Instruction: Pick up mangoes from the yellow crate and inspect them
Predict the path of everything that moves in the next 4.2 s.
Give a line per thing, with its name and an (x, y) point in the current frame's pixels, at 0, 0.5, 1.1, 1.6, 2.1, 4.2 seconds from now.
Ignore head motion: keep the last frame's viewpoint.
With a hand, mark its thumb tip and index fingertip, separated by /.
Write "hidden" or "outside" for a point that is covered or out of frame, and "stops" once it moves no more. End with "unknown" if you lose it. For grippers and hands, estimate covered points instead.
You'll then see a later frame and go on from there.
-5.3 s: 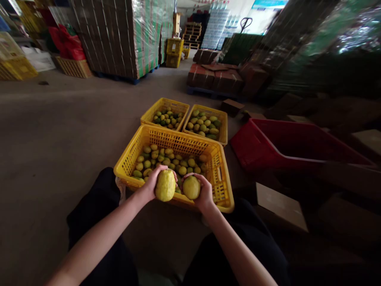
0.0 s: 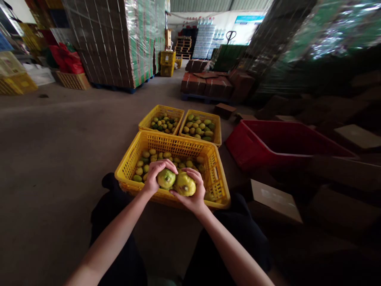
large bumpy yellow mango: (185, 184) (175, 175) (175, 169) (180, 172) (179, 169) (200, 141)
small yellow-green mango: (166, 179) (162, 169) (160, 165) (158, 169) (155, 163) hidden
left hand: (164, 163)/(170, 173) (157, 163)/(160, 159) (156, 162)/(161, 158) (152, 154)/(162, 161) (150, 156)/(155, 150) (143, 221)/(141, 226)
right hand: (170, 190)/(186, 174) (178, 168)/(174, 168) (179, 163)/(172, 165) (187, 157)/(178, 163) (187, 156)/(175, 160) (212, 140)/(207, 146)

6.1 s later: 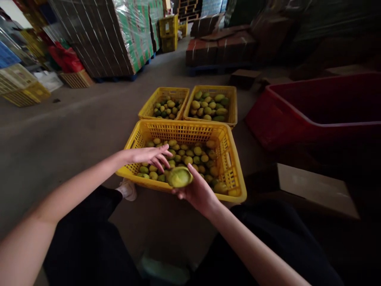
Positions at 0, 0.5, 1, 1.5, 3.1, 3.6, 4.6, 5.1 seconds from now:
oblong green mango: (180, 177) (213, 186) (202, 186) (185, 184) (172, 167) (166, 171) (172, 154) (160, 153)
large bumpy yellow-green mango: hidden hidden hidden (146, 153) (152, 159) (138, 170) (155, 162) (154, 169)
right hand: (183, 164)/(173, 171) (211, 174)/(210, 179) (198, 179)/(202, 180) (183, 178)/(192, 176) (183, 155)/(171, 160) (175, 164)/(163, 162) (169, 151)/(174, 140) (143, 177)/(154, 156)

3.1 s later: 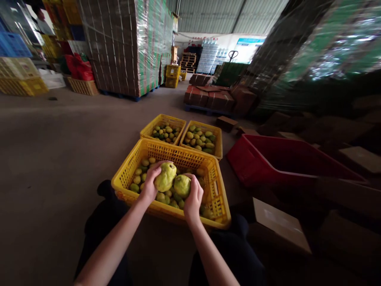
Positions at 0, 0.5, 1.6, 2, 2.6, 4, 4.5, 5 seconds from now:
oblong green mango: (182, 186) (177, 189) (179, 174) (169, 172) hidden (162, 188) (168, 184) (158, 184)
large bumpy yellow-green mango: (165, 176) (159, 183) (160, 179) (161, 186) (158, 197) (179, 191) (184, 185) (174, 189)
left hand: (161, 167)/(168, 166) (155, 171)/(164, 174) (155, 171)/(162, 167) (158, 172)/(159, 174) unknown
right hand: (193, 177)/(181, 179) (186, 183)/(174, 180) (178, 172)/(180, 163) (151, 192)/(163, 174) (152, 202)/(158, 185) (187, 185)/(177, 181) (193, 173)/(188, 181) (180, 176)/(175, 178)

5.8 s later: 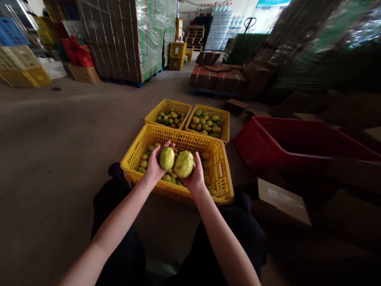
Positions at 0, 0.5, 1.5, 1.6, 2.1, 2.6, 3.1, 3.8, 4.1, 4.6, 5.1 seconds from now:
oblong green mango: (167, 158) (164, 166) (165, 167) (164, 163) (157, 156) (154, 157) (152, 158) (157, 163) (156, 159) stops
large bumpy yellow-green mango: (184, 164) (179, 175) (179, 169) (181, 166) (182, 164) (184, 164) (181, 166) (171, 171) (169, 165) (179, 166) (181, 167)
left hand: (161, 146)/(169, 142) (160, 150)/(168, 153) (162, 158)/(164, 156) (160, 157)/(162, 155) (151, 149)/(154, 149) (150, 152)/(155, 147) (150, 149)/(153, 150) (154, 152)/(153, 154) (153, 148)/(155, 150) (153, 154)/(156, 150) (153, 147)/(158, 149)
right hand: (193, 152)/(181, 153) (186, 170)/(181, 172) (188, 160)/(182, 160) (188, 159)/(183, 158) (189, 158)/(183, 158) (192, 158)/(184, 158) (184, 155)/(179, 158) (179, 158)/(171, 162) (170, 159)/(167, 160) (185, 157)/(180, 157) (187, 155)/(178, 156)

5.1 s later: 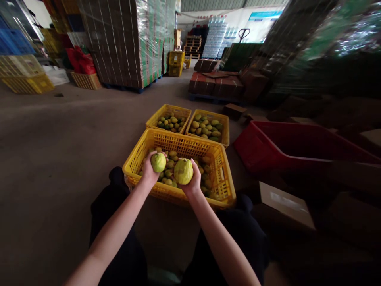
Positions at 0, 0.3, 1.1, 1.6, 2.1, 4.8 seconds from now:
oblong green mango: (158, 162) (160, 162) (165, 162) (170, 210) (173, 124) hidden
large bumpy yellow-green mango: (183, 171) (183, 167) (184, 164) (202, 170) (218, 176) hidden
left hand: (156, 150)/(161, 152) (158, 152)/(165, 152) (162, 155)/(165, 148) (179, 200)/(178, 204) (157, 130)/(158, 136) (164, 172)/(169, 174)
right hand: (189, 158)/(181, 160) (189, 156)/(182, 157) (190, 158)/(187, 154) (209, 164)/(203, 159) (225, 170)/(220, 166) (196, 173)/(191, 168)

